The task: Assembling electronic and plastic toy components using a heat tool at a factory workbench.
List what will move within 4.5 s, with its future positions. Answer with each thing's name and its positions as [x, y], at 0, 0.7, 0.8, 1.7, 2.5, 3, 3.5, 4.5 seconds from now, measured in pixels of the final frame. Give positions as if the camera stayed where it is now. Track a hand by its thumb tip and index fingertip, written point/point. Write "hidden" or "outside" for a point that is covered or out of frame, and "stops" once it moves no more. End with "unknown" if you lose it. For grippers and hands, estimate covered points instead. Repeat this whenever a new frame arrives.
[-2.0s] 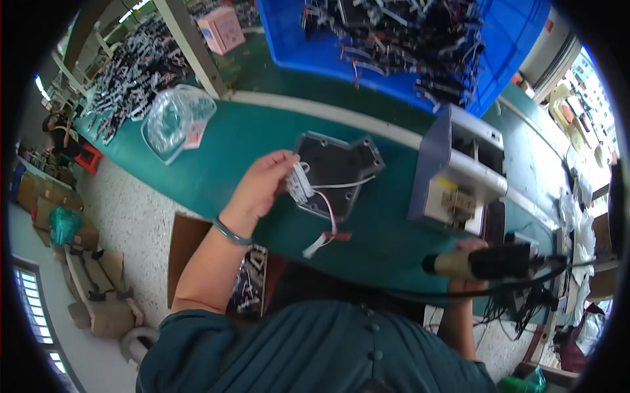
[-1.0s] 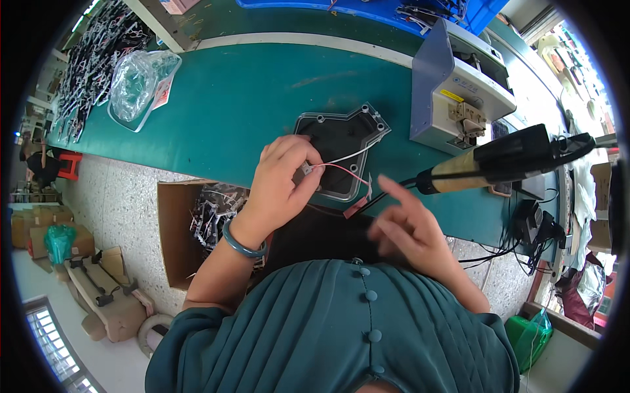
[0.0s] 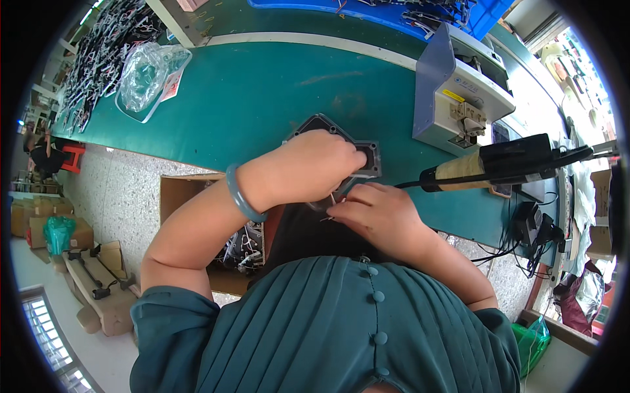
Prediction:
black plastic housing with wired circuit boards: [337, 157] [337, 164] [331, 168] [354, 175] [355, 178] [354, 175] stops
left hand: [334, 180]/[339, 172] [308, 175]/[321, 158] [311, 176]/[324, 155] [334, 162]/[345, 143] [335, 173]/[349, 148] [332, 174]/[346, 144] [328, 172]/[346, 144] [346, 189]/[345, 152]
right hand: [341, 219]/[336, 213] [351, 200]/[352, 189] [355, 186]/[356, 176] [370, 171]/[367, 164] [377, 164]/[373, 158] [376, 176]/[372, 168] [371, 185]/[364, 179] [375, 163]/[374, 153]

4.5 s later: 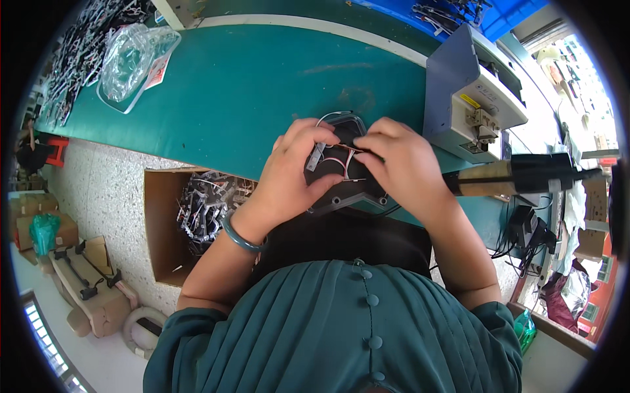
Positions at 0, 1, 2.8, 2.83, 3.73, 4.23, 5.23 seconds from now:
black plastic housing with wired circuit boards: [343, 165] [348, 171] [341, 167] [341, 165] [335, 161] [351, 160] [358, 164]
black electric screwdriver with taped grip: [514, 176] [514, 176] [480, 150] [483, 151] [550, 121] [507, 137] [495, 135]
left hand: [334, 181]/[334, 144] [347, 185]/[340, 153] [330, 177]/[336, 153] [329, 177]/[337, 153] [329, 170]/[334, 148] [347, 172]/[351, 149] [361, 178]/[362, 154]
right hand: [365, 155]/[364, 145] [379, 162]/[378, 155] [416, 178]/[458, 124] [423, 172]/[459, 120] [555, 168]/[511, 79] [527, 183]/[487, 98] [531, 201]/[477, 96]

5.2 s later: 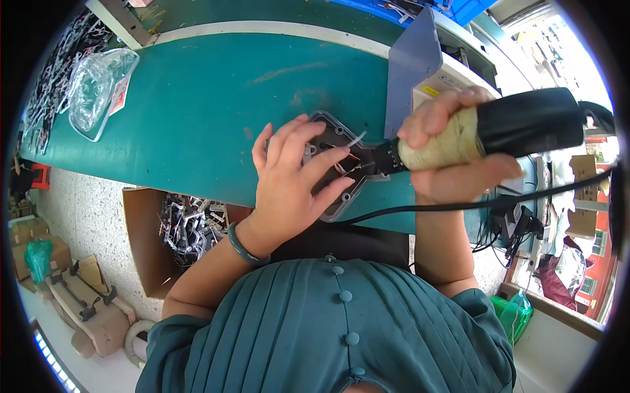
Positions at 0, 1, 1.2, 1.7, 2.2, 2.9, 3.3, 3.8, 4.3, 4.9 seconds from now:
black plastic housing with wired circuit boards: [340, 165] [338, 147] [338, 146] [338, 147] [341, 159] [344, 160] [347, 165] [347, 161] [343, 152] [346, 158]
black electric screwdriver with taped grip: [482, 132] [498, 168] [500, 168] [500, 167] [489, 141] [469, 125] [481, 132] [493, 143] [496, 152] [478, 118]
left hand: [344, 179]/[342, 155] [363, 188]/[355, 176] [365, 186]/[354, 174] [364, 189]/[355, 177] [344, 173]/[346, 153] [349, 176]/[352, 156] [352, 183]/[356, 162] [354, 183]/[357, 161] [354, 178]/[353, 175] [345, 174]/[354, 156]
right hand: [524, 198]/[461, 86] [525, 268]/[498, 125] [528, 265]/[500, 123] [529, 262]/[497, 122] [529, 210]/[476, 101] [507, 167]/[446, 86] [525, 180]/[457, 89] [553, 185]/[501, 105] [544, 233]/[496, 106] [528, 143]/[467, 86]

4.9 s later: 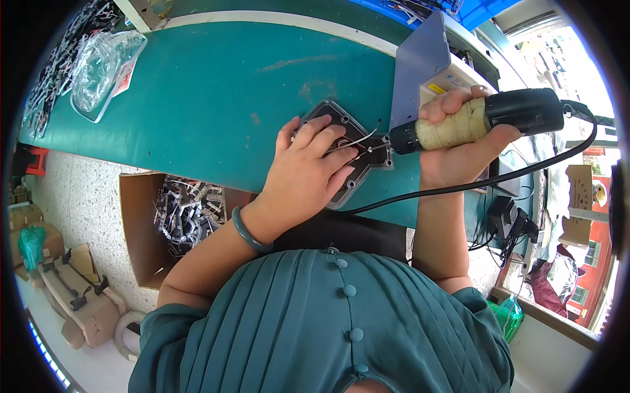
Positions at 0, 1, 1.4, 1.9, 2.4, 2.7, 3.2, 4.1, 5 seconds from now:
black plastic housing with wired circuit boards: [346, 153] [350, 156] [327, 167] [322, 155] [335, 157] [341, 160] [350, 163] [347, 165] [329, 152]
black electric screwdriver with taped grip: [478, 120] [467, 122] [527, 173] [531, 104] [532, 136] [465, 96] [450, 87] [446, 84] [527, 103]
left hand: [346, 170]/[355, 151] [350, 179]/[362, 153] [316, 185]/[330, 160] [309, 178]/[318, 161] [322, 177]/[326, 161] [333, 183]/[341, 166] [343, 189]/[345, 174] [340, 194]/[341, 178] [313, 176]/[320, 149]
right hand: [525, 146]/[469, 89] [455, 160]/[415, 85] [537, 202]/[510, 136] [556, 148]/[504, 61] [564, 180]/[525, 94] [515, 142]/[437, 58] [506, 121]/[423, 56] [464, 145]/[381, 67] [554, 143]/[504, 75]

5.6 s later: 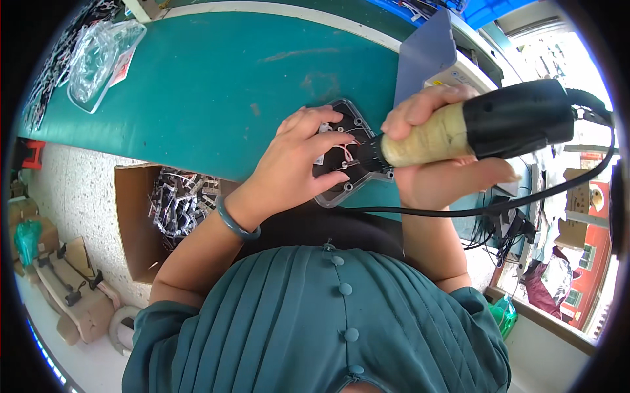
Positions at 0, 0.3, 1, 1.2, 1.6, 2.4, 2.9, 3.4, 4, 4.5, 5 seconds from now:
black plastic housing with wired circuit boards: [346, 154] [345, 155] [349, 156] [333, 157] [338, 180] hidden hidden hidden hidden hidden hidden
black electric screwdriver with taped grip: [471, 126] [462, 118] [462, 150] [444, 137] [527, 159] [408, 182] [333, 186] [353, 229] [345, 185] [404, 150] [400, 200]
black plastic housing with wired circuit boards: hidden hidden hidden hidden hidden hidden hidden hidden [178, 62] [249, 144] [259, 149]
left hand: [339, 178]/[350, 141] [345, 177]/[355, 140] [341, 187]/[364, 146] [335, 182]/[358, 144] [323, 200]/[334, 173] [169, 225]/[162, 218] [193, 15]/[166, 5] outside [172, 42]/[178, 41] [260, 180]/[273, 131] [237, 160]/[239, 151]
right hand: [522, 208]/[456, 93] [519, 185]/[440, 85] [485, 221]/[411, 100] [463, 223]/[397, 98] [548, 240]/[530, 129] [421, 192]/[403, 157] [309, 197]/[318, 175] [313, 241]/[334, 203] [310, 194]/[327, 167] [360, 163]/[383, 133] [289, 227]/[269, 202]

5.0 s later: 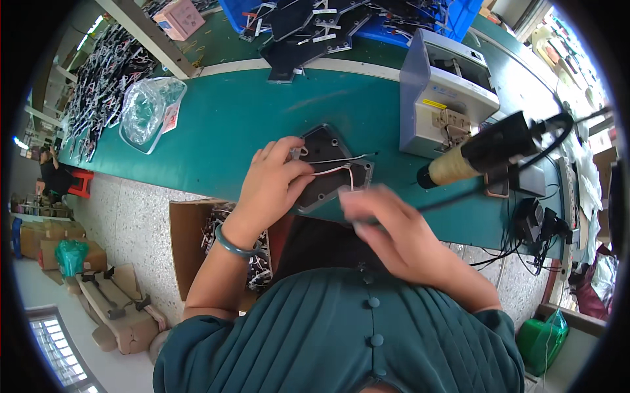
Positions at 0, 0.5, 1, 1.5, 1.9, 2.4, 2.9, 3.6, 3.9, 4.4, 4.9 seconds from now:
black plastic housing with wired circuit boards: [327, 169] [333, 174] [348, 176] [346, 165] [348, 173] [348, 169] [365, 184] [362, 185] [362, 185] [358, 183] [358, 182]
left hand: [306, 180]/[308, 172] [321, 182]/[321, 175] [345, 191]/[347, 183] [344, 176]/[345, 167] [340, 176]/[339, 170] [336, 179]/[338, 174] [346, 188]/[351, 180] [344, 182]/[347, 176] [341, 180]/[348, 174] [344, 180]/[352, 172] [351, 182]/[351, 174]
right hand: [368, 236]/[348, 211] [364, 192]/[363, 182] [374, 178]/[375, 163] [372, 169]/[373, 167] [368, 165]/[371, 163] [378, 177]/[380, 173] [386, 178]/[384, 176] [384, 184]/[385, 179] [385, 187]/[384, 182] [383, 192]/[384, 190] [383, 192]/[377, 186]

